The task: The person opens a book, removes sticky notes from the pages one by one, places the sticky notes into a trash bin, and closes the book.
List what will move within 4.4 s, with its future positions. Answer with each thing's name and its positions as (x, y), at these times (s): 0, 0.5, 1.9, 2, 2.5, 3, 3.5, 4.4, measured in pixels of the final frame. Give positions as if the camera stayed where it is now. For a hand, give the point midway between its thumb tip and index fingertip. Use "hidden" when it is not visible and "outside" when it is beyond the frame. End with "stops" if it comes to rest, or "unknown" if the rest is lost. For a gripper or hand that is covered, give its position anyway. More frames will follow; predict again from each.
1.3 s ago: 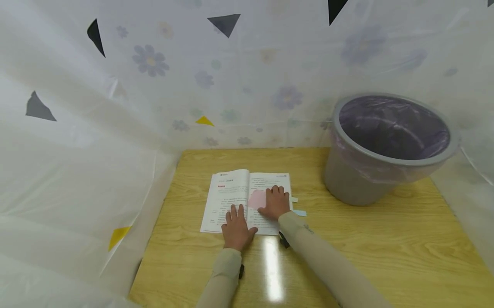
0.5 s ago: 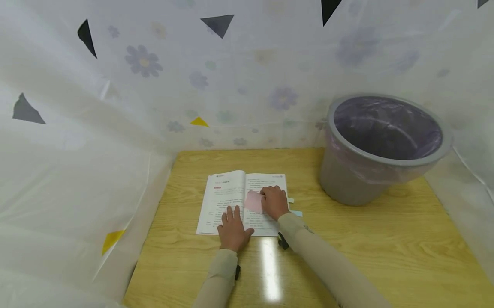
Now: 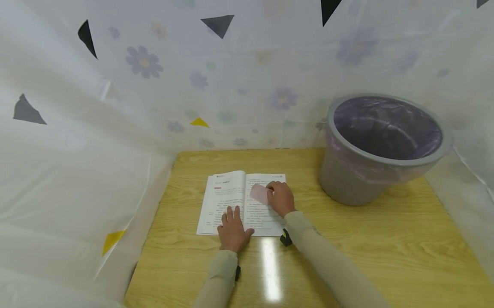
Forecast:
pink square sticky note: (259, 194) (273, 178) (383, 140) (400, 131) (400, 133) (399, 129) hidden hidden
right hand: (270, 189) (285, 174) (413, 137) (425, 134) (429, 133) (418, 136) (409, 141) (299, 184)

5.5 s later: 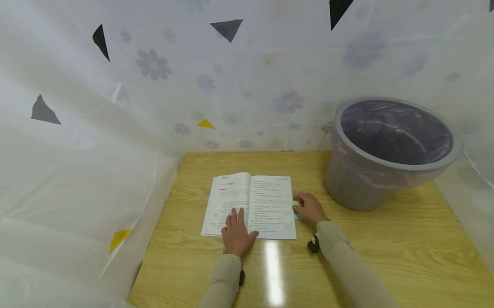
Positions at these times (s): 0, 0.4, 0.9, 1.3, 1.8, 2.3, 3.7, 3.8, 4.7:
pale green sticky strip: (289, 203) (290, 203) (288, 202) (289, 201) (291, 197) (297, 168) (398, 139) (398, 142) hidden
right hand: (296, 201) (298, 204) (298, 201) (301, 201) (303, 198) (312, 174) (407, 150) (406, 150) (390, 175)

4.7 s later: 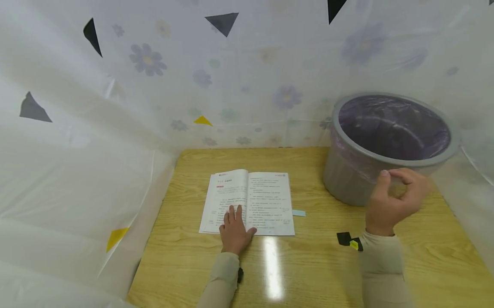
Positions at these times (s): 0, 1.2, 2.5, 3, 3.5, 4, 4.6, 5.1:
left hand: (250, 217) (250, 217) (249, 214) (248, 208) (233, 214) (244, 213) (244, 213) (248, 216)
right hand: (388, 171) (292, 215) (286, 205) (258, 213) (264, 228) (267, 233) stops

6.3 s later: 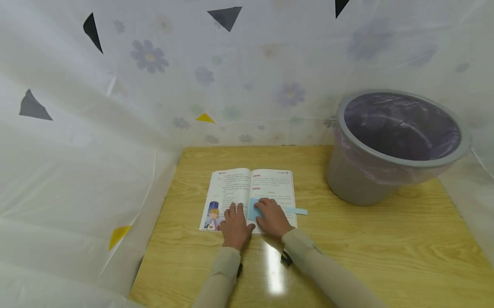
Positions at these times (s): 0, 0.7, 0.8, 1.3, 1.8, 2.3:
blue square sticky note: (255, 209) (255, 209) (252, 211) (255, 213) (257, 208) (265, 199)
right hand: (257, 212) (255, 202) (255, 201) (256, 200) (262, 193) (270, 188)

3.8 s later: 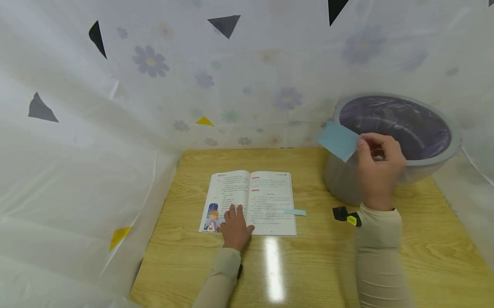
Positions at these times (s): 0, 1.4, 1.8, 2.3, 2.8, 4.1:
blue square sticky note: hidden (413, 133) (400, 139) (405, 130) hidden hidden

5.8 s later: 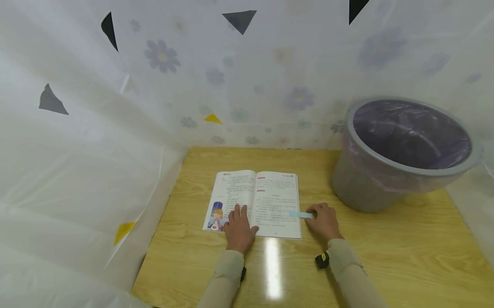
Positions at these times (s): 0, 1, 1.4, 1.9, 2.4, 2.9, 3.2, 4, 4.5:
light blue sticky strip: (301, 215) (300, 214) (300, 213) (300, 213) (301, 212) (305, 205) (312, 189) (397, 136) (405, 139)
right hand: (310, 216) (310, 213) (311, 213) (312, 213) (313, 212) (318, 204) (325, 191) (419, 141) (430, 137)

